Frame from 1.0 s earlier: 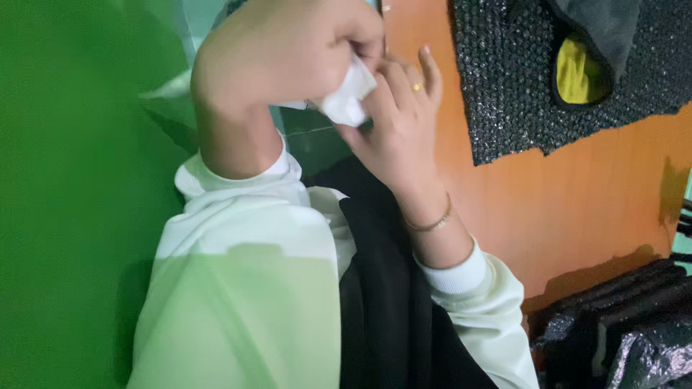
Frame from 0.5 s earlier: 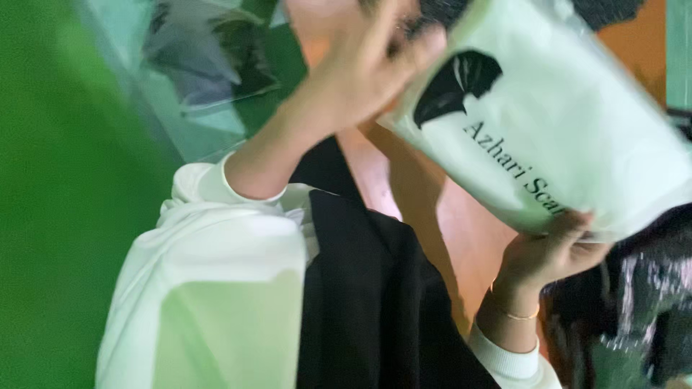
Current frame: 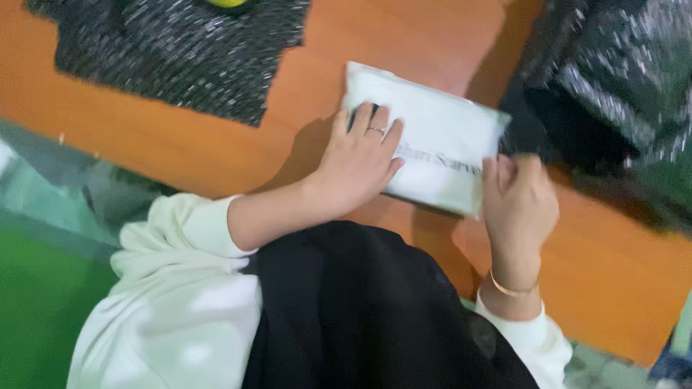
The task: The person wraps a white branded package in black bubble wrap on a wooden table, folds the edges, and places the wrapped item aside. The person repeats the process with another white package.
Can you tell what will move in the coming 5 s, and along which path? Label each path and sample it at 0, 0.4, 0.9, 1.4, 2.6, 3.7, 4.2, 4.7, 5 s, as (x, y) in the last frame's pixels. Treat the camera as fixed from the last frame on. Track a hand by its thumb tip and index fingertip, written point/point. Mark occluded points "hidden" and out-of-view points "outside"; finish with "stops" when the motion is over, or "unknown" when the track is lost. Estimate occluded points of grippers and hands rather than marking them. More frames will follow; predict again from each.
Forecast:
white branded scarf package: (419, 140) (411, 143) (415, 143) (417, 145) (413, 142) (445, 178) stops
left hand: (398, 162)/(394, 124) (419, 156)/(422, 107) (415, 150)/(419, 105) (416, 151)/(423, 106) (413, 164)/(419, 100) (417, 154)/(425, 137) (411, 148)/(425, 148) (411, 141)/(421, 147) (411, 138)/(418, 143)
right hand: (482, 166)/(501, 170) (428, 147)/(457, 109) (424, 146)/(447, 111) (424, 148)/(448, 112) (422, 148)/(444, 113) (429, 149)/(435, 133) (434, 150)/(442, 140) (434, 147)/(442, 138) (433, 146)/(443, 144)

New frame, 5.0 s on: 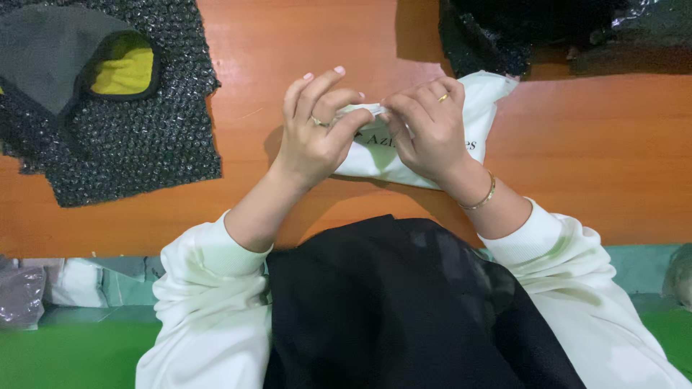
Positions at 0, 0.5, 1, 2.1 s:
white branded scarf package: (414, 134) (384, 137) (385, 129) (399, 127)
left hand: (358, 115)/(364, 117) (342, 102)/(337, 65) (384, 121)/(366, 78) (335, 84)/(320, 50)
right hand: (383, 112)/(389, 106) (398, 106)/(405, 68) (383, 115)/(390, 72) (425, 88)/(443, 49)

